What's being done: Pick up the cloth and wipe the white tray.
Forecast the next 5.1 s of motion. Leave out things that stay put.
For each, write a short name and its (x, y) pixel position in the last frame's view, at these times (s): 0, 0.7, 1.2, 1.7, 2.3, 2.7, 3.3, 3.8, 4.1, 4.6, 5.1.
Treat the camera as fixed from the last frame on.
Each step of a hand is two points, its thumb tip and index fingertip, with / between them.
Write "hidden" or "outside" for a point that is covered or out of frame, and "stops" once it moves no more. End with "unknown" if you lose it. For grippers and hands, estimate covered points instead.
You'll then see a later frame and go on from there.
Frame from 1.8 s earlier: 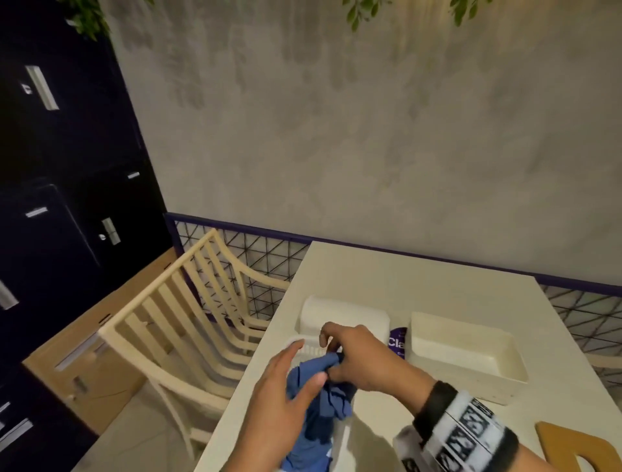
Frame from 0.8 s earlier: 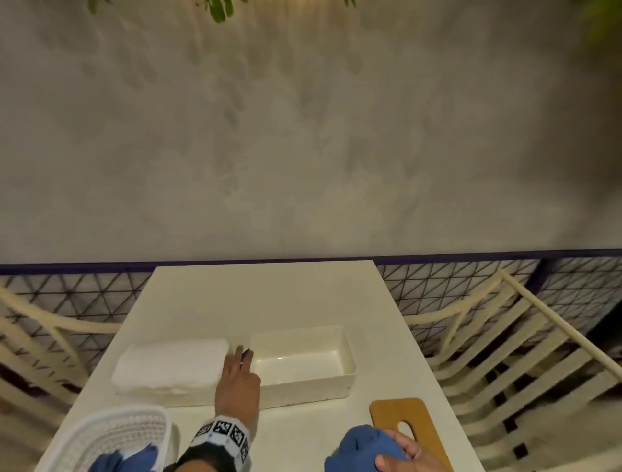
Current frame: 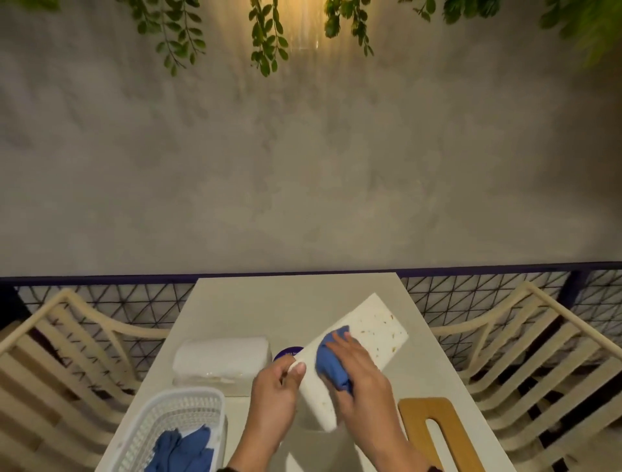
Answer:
blue cloth: (332, 360) (316, 405) (303, 406) (297, 381) (292, 388) (322, 369) (338, 370) (321, 320) (323, 347) (311, 376) (314, 343)
white rectangular tray: (345, 358) (333, 371) (322, 365) (331, 351) (324, 358) (311, 358) (317, 367) (302, 362) (309, 387) (320, 358) (313, 383)
left hand: (302, 359)/(295, 389) (274, 365)/(261, 400) (262, 359)/(248, 390) (268, 353)/(262, 379) (260, 354)/(253, 383) (253, 357)/(247, 386) (261, 358)/(256, 387) (248, 357)/(245, 383) (272, 366)/(250, 396) (280, 347)/(279, 363) (280, 361)/(275, 383)
right hand: (334, 388)/(319, 347) (329, 415)/(296, 401) (327, 423)/(297, 417) (315, 394)/(286, 385) (311, 400)/(281, 401) (338, 378)/(316, 377) (348, 380)/(330, 379) (334, 325)/(308, 316) (332, 343)/(316, 341) (314, 391)/(293, 390) (317, 351)/(295, 336)

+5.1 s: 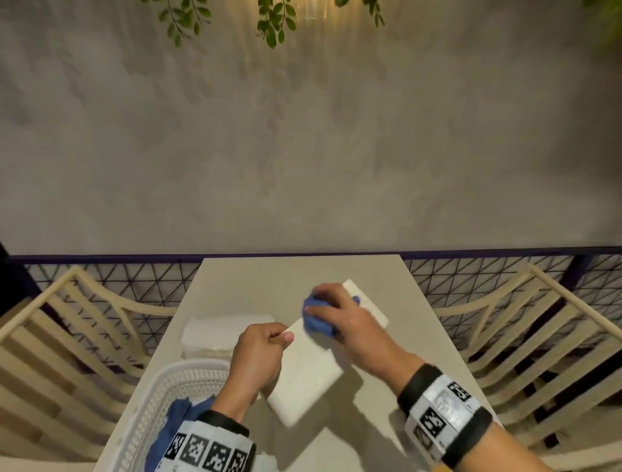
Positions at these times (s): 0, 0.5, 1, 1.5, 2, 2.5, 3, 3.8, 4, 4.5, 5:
blue cloth: (321, 315) (334, 311) (345, 332) (351, 349) (355, 362) (318, 345) (338, 302) (338, 341) (375, 283) (343, 330) (330, 356)
white rectangular tray: (319, 354) (312, 351) (317, 363) (336, 353) (341, 357) (325, 340) (310, 361) (310, 348) (316, 353) (341, 384) (324, 368)
left hand: (287, 333)/(283, 353) (279, 330)/(276, 349) (291, 339)/(283, 363) (300, 336)/(300, 352) (306, 339)/(306, 352) (285, 322)/(288, 334) (275, 333)/(270, 353) (270, 325)/(281, 342) (269, 329)/(279, 341) (345, 346)/(344, 349) (311, 334)/(298, 348)
right hand: (324, 324)/(302, 309) (337, 314)/(320, 293) (348, 333)/(327, 326) (355, 355)/(333, 341) (357, 371)/(335, 360) (320, 360)/(297, 348) (338, 315)/(326, 297) (343, 349)/(317, 347) (363, 282)/(350, 262) (336, 336)/(324, 317) (338, 366)/(315, 345)

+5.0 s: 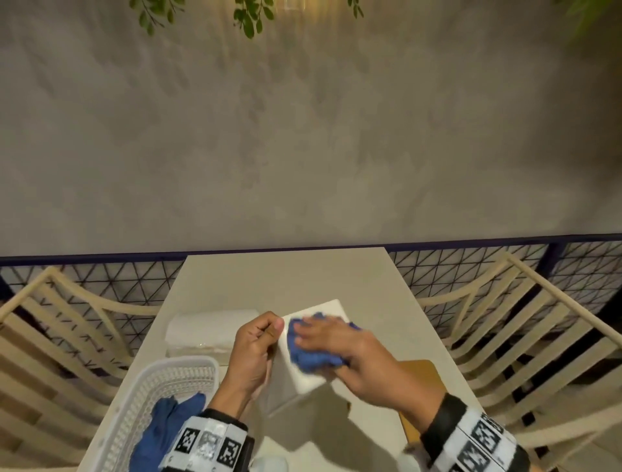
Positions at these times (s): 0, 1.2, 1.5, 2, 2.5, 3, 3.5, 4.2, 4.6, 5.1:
blue cloth: (313, 346) (313, 360) (326, 341) (300, 340) (326, 314) (303, 357) (342, 326) (328, 304) (296, 360) (298, 340)
white rectangular tray: (307, 358) (296, 331) (295, 334) (296, 341) (292, 342) (293, 335) (287, 353) (326, 345) (317, 322) (312, 335)
left hand: (293, 325)/(281, 340) (263, 304)/(256, 326) (264, 308)/(255, 328) (269, 310)/(261, 330) (260, 311)/(251, 336) (265, 301)/(253, 328) (262, 319)/(256, 331) (296, 321)/(287, 341) (269, 318)/(261, 338) (261, 319)/(255, 335)
right hand: (321, 355)/(298, 336) (327, 362)/(299, 361) (328, 348)/(311, 343) (302, 354)/(277, 342) (331, 322)/(314, 300) (315, 362)/(285, 359) (325, 313)/(318, 293) (323, 315)/(315, 289) (305, 366)/(278, 354) (298, 352)/(280, 336)

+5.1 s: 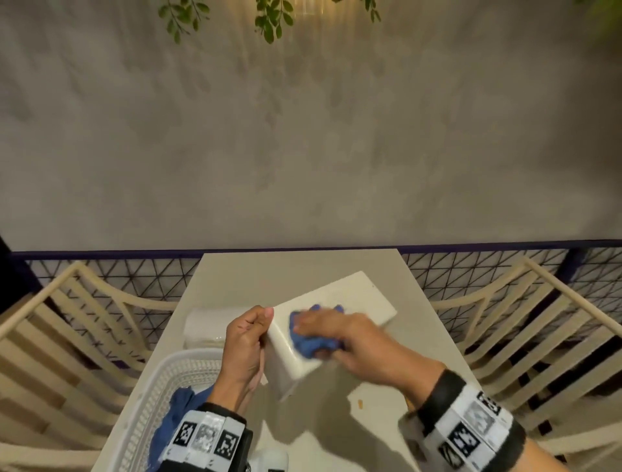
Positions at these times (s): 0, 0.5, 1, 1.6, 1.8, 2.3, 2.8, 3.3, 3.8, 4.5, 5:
blue cloth: (313, 333) (355, 325) (309, 339) (299, 349) (339, 301) (312, 335) (325, 322) (357, 312) (338, 310) (338, 342) (339, 303)
white rectangular tray: (327, 329) (325, 324) (343, 332) (334, 323) (314, 327) (333, 345) (321, 338) (320, 353) (314, 341) (315, 348) (310, 345)
left hand: (278, 312)/(272, 327) (274, 313)/(269, 329) (282, 317)/(281, 330) (273, 312)/(270, 321) (278, 308)/(266, 332) (280, 328)/(278, 341) (277, 313)/(265, 336) (269, 321)/(254, 345) (325, 321)/(307, 333) (303, 320)/(299, 336) (299, 313)/(297, 331)
right hand: (314, 344)/(296, 328) (357, 335)/(338, 317) (318, 353)/(293, 337) (311, 362)/(282, 351) (340, 309)/(324, 287) (313, 345)/(299, 329) (324, 338)/(307, 322) (354, 315)/(339, 300) (341, 307)/(330, 293) (344, 354)/(319, 346) (345, 322)/(326, 301)

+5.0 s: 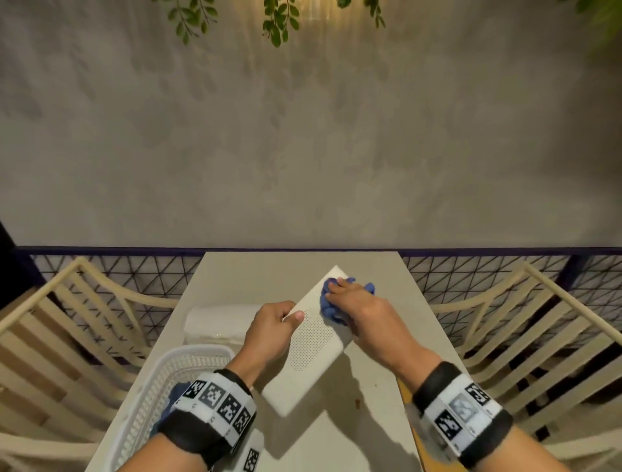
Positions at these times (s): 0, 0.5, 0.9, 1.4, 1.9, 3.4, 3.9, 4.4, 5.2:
blue cloth: (338, 302) (321, 328) (334, 313) (352, 329) (351, 326) (330, 340) (356, 320) (337, 349) (341, 324)
white rectangular tray: (309, 343) (299, 356) (301, 346) (299, 345) (297, 340) (327, 320) (318, 322) (320, 322) (330, 336)
left hand: (299, 311)/(297, 328) (295, 318)/(289, 339) (294, 312)/(284, 332) (294, 314)/(293, 326) (292, 312)/(297, 327) (306, 294)/(300, 310) (302, 293)/(293, 309) (297, 291)/(287, 306) (322, 309)/(335, 303)
right hand: (344, 321)/(325, 300) (316, 348)/(309, 317) (343, 333)/(320, 314) (363, 340)/(335, 324) (357, 331)/(331, 314) (337, 349)/(311, 329) (358, 313)/(340, 290) (337, 345)/(314, 331) (332, 301)/(320, 291)

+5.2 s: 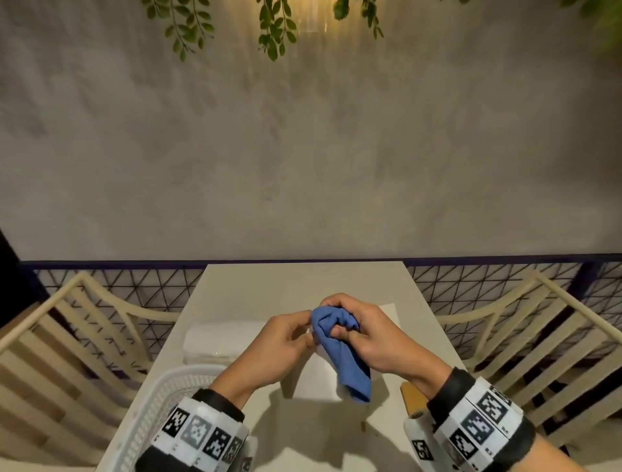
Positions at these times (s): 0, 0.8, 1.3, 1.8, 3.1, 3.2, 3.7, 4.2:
blue cloth: (342, 348) (345, 348) (309, 382) (339, 354) (356, 362) (391, 338) (408, 382) (400, 415)
white rectangular tray: (330, 362) (326, 362) (342, 359) (336, 368) (318, 361) (321, 355) (332, 380) (333, 408)
left hand: (322, 332)/(336, 326) (299, 343)/(286, 352) (284, 337)/(274, 344) (284, 345)/(273, 355) (278, 329)/(275, 345) (279, 332)/(277, 347) (296, 372)/(294, 385) (303, 427)/(303, 412)
right hand: (332, 324)/(319, 313) (338, 339)/(327, 310) (317, 384)/(296, 364) (334, 360)/(321, 324) (366, 369)/(338, 348) (388, 329)/(377, 301) (391, 377)/(388, 352) (391, 410)/(388, 378)

